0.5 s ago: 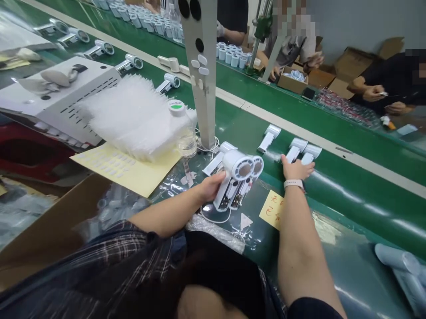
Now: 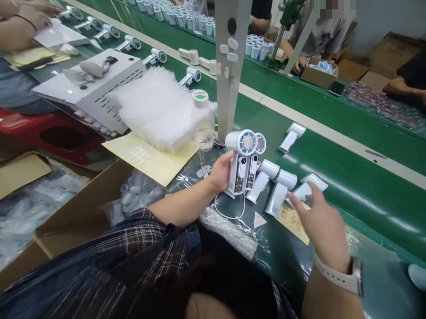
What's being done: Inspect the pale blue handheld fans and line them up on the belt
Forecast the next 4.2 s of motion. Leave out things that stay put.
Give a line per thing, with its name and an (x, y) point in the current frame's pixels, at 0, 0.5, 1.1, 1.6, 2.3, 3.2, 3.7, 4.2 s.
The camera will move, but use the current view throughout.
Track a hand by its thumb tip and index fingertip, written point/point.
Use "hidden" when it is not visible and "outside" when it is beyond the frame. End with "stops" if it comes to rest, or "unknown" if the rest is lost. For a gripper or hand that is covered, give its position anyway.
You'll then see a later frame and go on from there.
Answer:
pale blue handheld fan: (240, 158) (240, 156) (257, 190) (268, 213) (250, 203) (248, 198) (250, 201) (253, 205)
pale blue handheld fan: (255, 158) (255, 156) (273, 191) (274, 204) (276, 221) (276, 221) (274, 223) (281, 223)
pale blue handheld fan: (306, 189) (279, 211) stops
pale blue handheld fan: (292, 137) (318, 149) (308, 220) stops
left hand: (234, 150)/(249, 152) (238, 150)/(252, 155) (247, 206)/(264, 188) (261, 241)/(267, 211) (241, 255)/(248, 212) (251, 230)/(249, 199) unknown
right hand: (287, 191)/(304, 181) (309, 151)/(312, 159) (303, 233)/(311, 215) unknown

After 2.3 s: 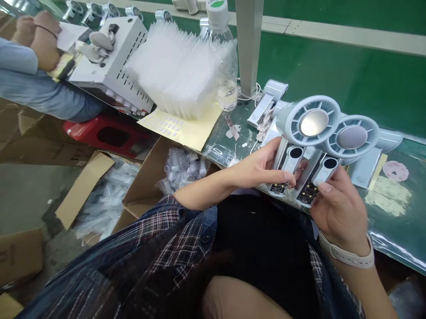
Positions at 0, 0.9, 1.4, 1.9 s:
pale blue handheld fan: (338, 154) (337, 156) (332, 160) (344, 157)
left hand: (301, 188)/(296, 152) (309, 163)/(293, 142) unknown
right hand: (313, 178)/(312, 159) (316, 170)/(313, 163) (315, 174)/(306, 167) (344, 162)/(321, 159)

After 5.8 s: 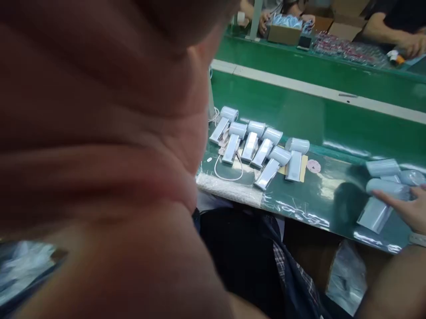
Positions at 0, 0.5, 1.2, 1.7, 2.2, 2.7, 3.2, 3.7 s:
pale blue handheld fan: (382, 200) (339, 168) (191, 164) (197, 171) (234, 174) (244, 173) (237, 173) (205, 165)
off-white wiping cloth: hidden hidden (240, 135) (244, 140) (249, 150) (257, 156) (239, 153) (210, 145)
right hand: (369, 185)/(407, 196) (319, 174)/(347, 156) (227, 147)/(229, 149) (234, 146)/(241, 143) (226, 175)/(233, 144) (243, 160)/(231, 151) (227, 168)/(223, 146) (200, 140)/(200, 150)

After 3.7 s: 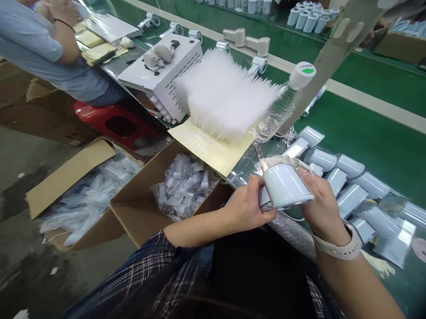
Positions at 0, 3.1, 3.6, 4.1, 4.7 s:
pale blue handheld fan: (283, 188) (314, 176) (398, 147) (403, 75) outside
pale blue handheld fan: (315, 97) (315, 97) (315, 97) (315, 97) outside
off-white wiping cloth: (286, 163) (272, 151) stops
left hand: (275, 208)/(265, 184) (309, 199)/(300, 171) (357, 201)/(355, 173) (327, 208)/(335, 192) (327, 195)/(336, 188)

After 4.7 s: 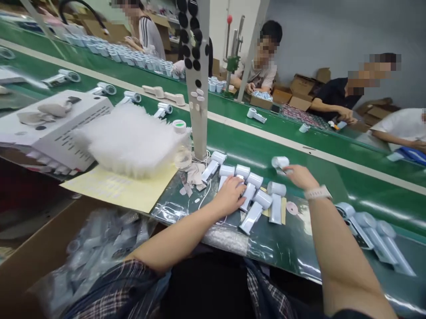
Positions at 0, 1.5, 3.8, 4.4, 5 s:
pale blue handheld fan: (224, 177) (236, 187) (199, 185) (182, 191) (158, 202)
pale blue handheld fan: (240, 180) (253, 185) (213, 176) (197, 178) (171, 193)
off-white wiping cloth: (194, 175) (194, 175) hidden hidden (212, 172)
white charging cable: (203, 197) hidden (233, 226) (232, 228) (223, 223)
left hand: (243, 198)/(247, 190) (237, 184)/(243, 189) (175, 183)/(209, 193) (148, 196)/(194, 193) (127, 201)/(170, 210)
right hand: (281, 158)/(282, 160) (351, 229)/(358, 228) (216, 224)/(217, 236) (218, 216)/(219, 230) (200, 175)/(202, 180)

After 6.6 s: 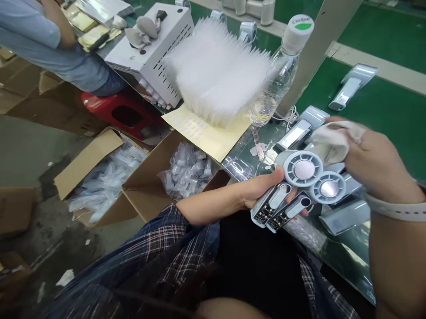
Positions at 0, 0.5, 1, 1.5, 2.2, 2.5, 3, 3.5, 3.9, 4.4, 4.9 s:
pale blue handheld fan: (290, 182) (317, 178) (351, 173) outside (387, 203) (391, 198) (377, 188) (396, 209) (418, 221) (396, 206) (400, 216)
pale blue handheld fan: (313, 197) outside outside outside outside outside outside outside outside outside outside
off-white wiping cloth: (334, 140) (326, 151) (318, 161) stops
right hand: (306, 148)/(300, 161) outside outside outside (418, 254)/(389, 235) (418, 247)/(383, 225) (424, 255)/(394, 231) outside/(421, 241) outside outside outside/(422, 249)

